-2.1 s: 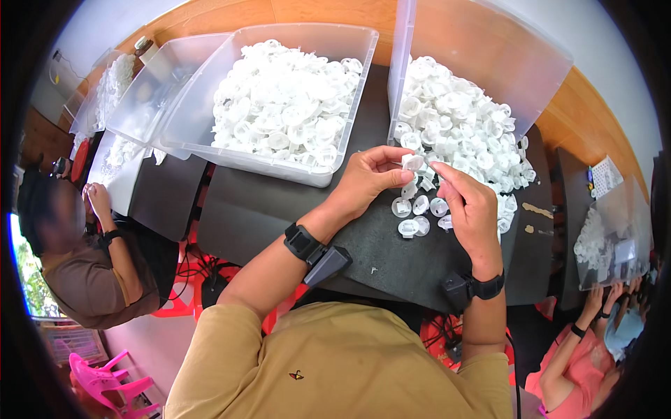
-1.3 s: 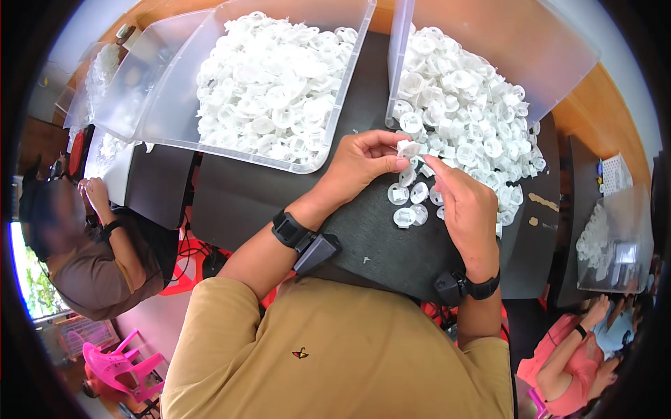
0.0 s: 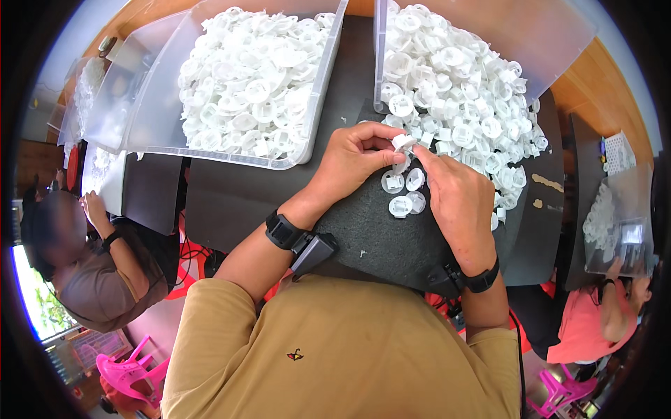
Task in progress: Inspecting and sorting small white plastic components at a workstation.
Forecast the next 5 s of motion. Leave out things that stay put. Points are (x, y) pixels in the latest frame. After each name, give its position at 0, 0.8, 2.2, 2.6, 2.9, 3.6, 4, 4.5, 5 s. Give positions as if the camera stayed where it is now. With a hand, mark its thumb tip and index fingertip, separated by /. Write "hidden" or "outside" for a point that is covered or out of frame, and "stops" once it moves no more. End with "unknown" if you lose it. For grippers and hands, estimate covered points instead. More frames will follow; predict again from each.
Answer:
small round white plastic component: (415, 179) (415, 179) (416, 181) (442, 154) (434, 150) (431, 157) (430, 149) (428, 148) (416, 130)
thin metal trimming blade: (411, 149) (412, 156) hidden hidden (459, 131) (443, 136) (445, 133) (450, 136) (430, 129)
left hand: (399, 158)/(402, 137) (398, 162)/(402, 145) (337, 129)/(352, 91) (434, 172)/(440, 137) (429, 156)/(433, 137) (427, 158)/(430, 141) (423, 152)/(426, 136) (425, 158)/(429, 138) (408, 135)/(413, 119)
right hand: (435, 171)/(423, 150) (435, 178)/(428, 164) (422, 173)/(426, 166) (452, 148)/(453, 147) (449, 146)/(446, 146) (440, 157)/(441, 151) (441, 152)/(442, 151) (440, 150)/(439, 152) (451, 153)/(440, 130)

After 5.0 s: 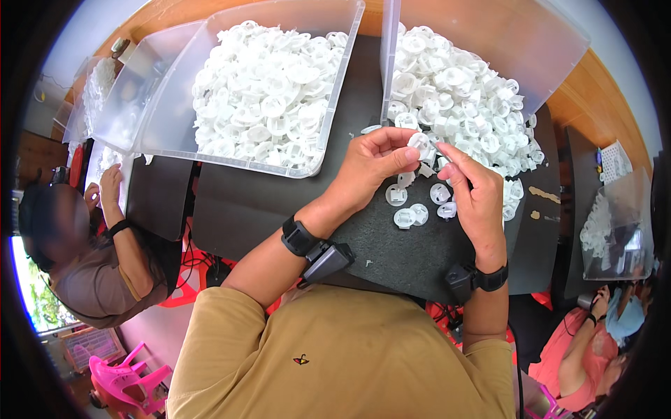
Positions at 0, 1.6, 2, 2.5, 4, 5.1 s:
thin metal trimming blade: (433, 145) (430, 150) (430, 158) (444, 147) (429, 154) (441, 147)
left hand: (413, 150)/(418, 135) (417, 156)/(419, 143) (419, 165)/(420, 149) (418, 158)/(420, 143) (418, 160)/(417, 138) (424, 169)/(429, 149)
right hand: (452, 167)/(442, 145) (451, 170)/(439, 151) (451, 175)/(442, 157) (457, 165)/(455, 145) (445, 173)/(438, 158) (436, 164)/(435, 170)

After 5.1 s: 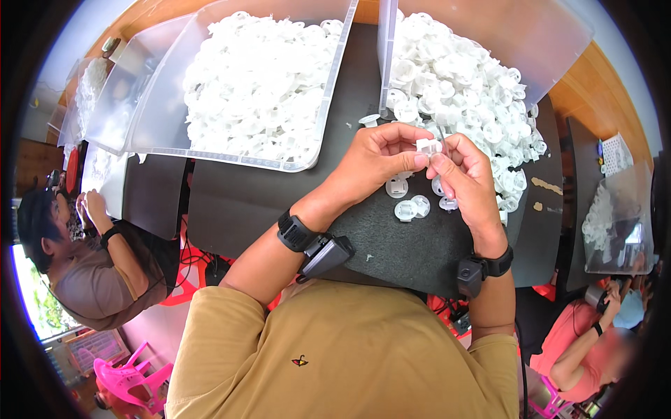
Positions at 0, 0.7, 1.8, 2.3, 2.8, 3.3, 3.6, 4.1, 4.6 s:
small round white plastic component: (428, 148) (411, 127) (414, 133) (415, 133) (407, 120) (405, 121) (409, 122) (412, 126) (411, 127)
thin metal trimming blade: (442, 137) (428, 137) (428, 147) (426, 147) (446, 136) (448, 124) (449, 127) (433, 127) (425, 136)
left hand: (425, 160)/(429, 139) (402, 128)/(409, 116) (408, 135)/(414, 122) (411, 142)/(413, 126) (396, 121)/(405, 108) (395, 122)/(401, 108) (401, 131)/(403, 108) (407, 137)/(409, 116) (408, 142)/(408, 118)
right hand: (437, 155)/(436, 161) (447, 160)/(435, 144) (440, 167)/(428, 160) (439, 165)/(432, 159) (458, 154)/(449, 143) (459, 147)/(448, 141) (459, 146)/(453, 139) (457, 159)/(445, 133) (447, 168)/(436, 141)

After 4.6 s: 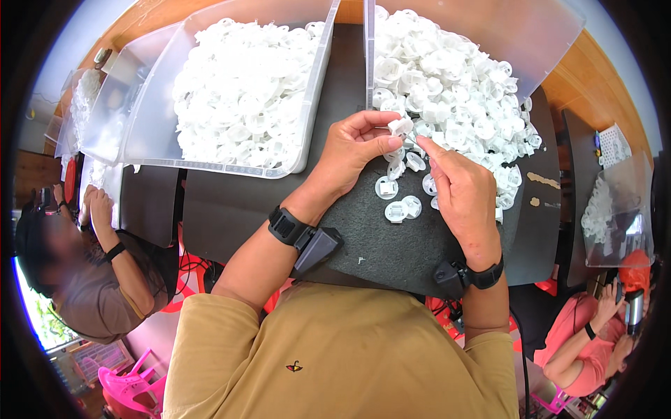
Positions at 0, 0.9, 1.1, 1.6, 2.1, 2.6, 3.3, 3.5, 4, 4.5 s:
small round white plastic component: (401, 127) (402, 131) (402, 130) (403, 137) (403, 135) (417, 141) (420, 143) (420, 145) (426, 146) (433, 157)
thin metal trimming blade: (414, 135) (412, 138) (411, 139) (409, 144) (409, 146) (436, 126) (439, 124) (438, 124) (444, 122) (456, 120)
left hand: (397, 141)/(397, 117) (401, 146)/(400, 120) (401, 145)/(399, 120) (400, 150)/(401, 129) (402, 150)/(401, 127) (409, 150)/(413, 126) (412, 150)/(420, 131) (413, 154)/(421, 132) (414, 150)/(420, 125) (425, 183)/(438, 143)
right hand: (438, 167)/(425, 140) (434, 167)/(422, 140) (433, 165)/(421, 140) (435, 172)/(421, 146) (439, 172)/(423, 148) (434, 150)/(430, 137) (433, 149)/(427, 142) (435, 149)/(428, 142) (439, 143)/(429, 140) (450, 142)/(440, 135)

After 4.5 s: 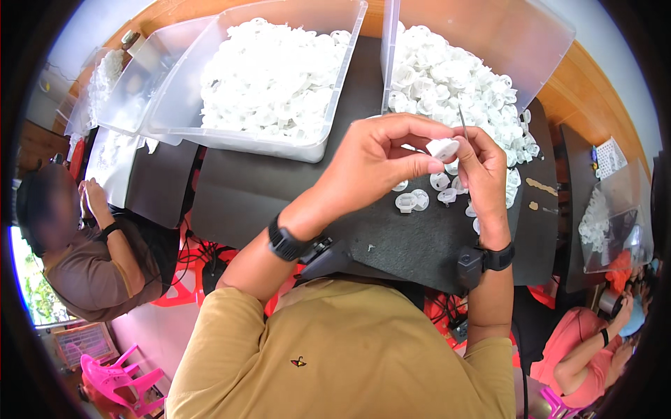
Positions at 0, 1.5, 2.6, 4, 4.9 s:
small round white plastic component: (406, 202) (446, 161) (413, 128) (416, 132) (419, 145)
thin metal trimming blade: (462, 120) (467, 127) (429, 131) (428, 137) (427, 149)
left hand: (436, 167)/(448, 133) (434, 165)/(442, 148) (414, 139)/(413, 115) (415, 145)/(415, 118) (412, 156)/(421, 133)
right hand: (457, 139)/(448, 135) (453, 151)/(451, 145) (447, 153)/(434, 132) (443, 157)/(430, 139) (445, 163)/(432, 148)

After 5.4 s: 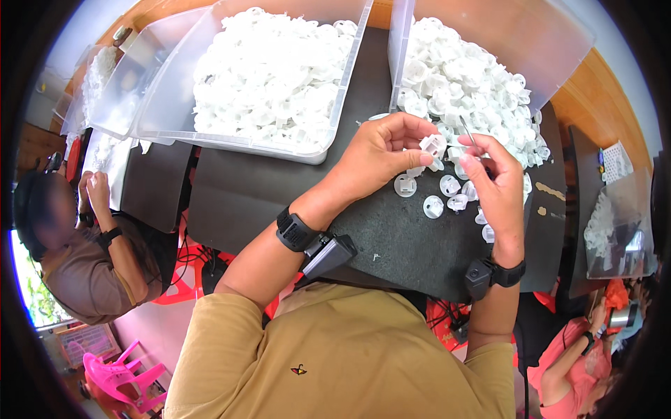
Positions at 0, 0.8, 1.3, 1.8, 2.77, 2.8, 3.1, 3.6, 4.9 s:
small round white plastic component: (433, 147) (424, 127) (427, 130) (426, 130) (432, 147) (431, 148) (429, 146) (443, 147) (420, 130)
thin metal trimming blade: (465, 128) (437, 137) (437, 143) (434, 145) (433, 156) (433, 157) (441, 164) (469, 124) (425, 136)
left hand: (428, 158)/(433, 132) (422, 140)/(422, 111) (424, 146)/(424, 117) (424, 146)/(424, 117) (422, 158)/(431, 135) (423, 161)/(433, 139) (422, 156)/(426, 130) (436, 164)/(438, 135) (419, 145)/(415, 120)
right hand: (462, 159)/(461, 144) (455, 158)/(442, 140) (455, 161)/(442, 145) (454, 165)/(440, 147) (448, 170)/(438, 158) (447, 171)/(438, 159) (453, 180)/(447, 167) (450, 151)/(452, 148) (450, 169)/(433, 137)

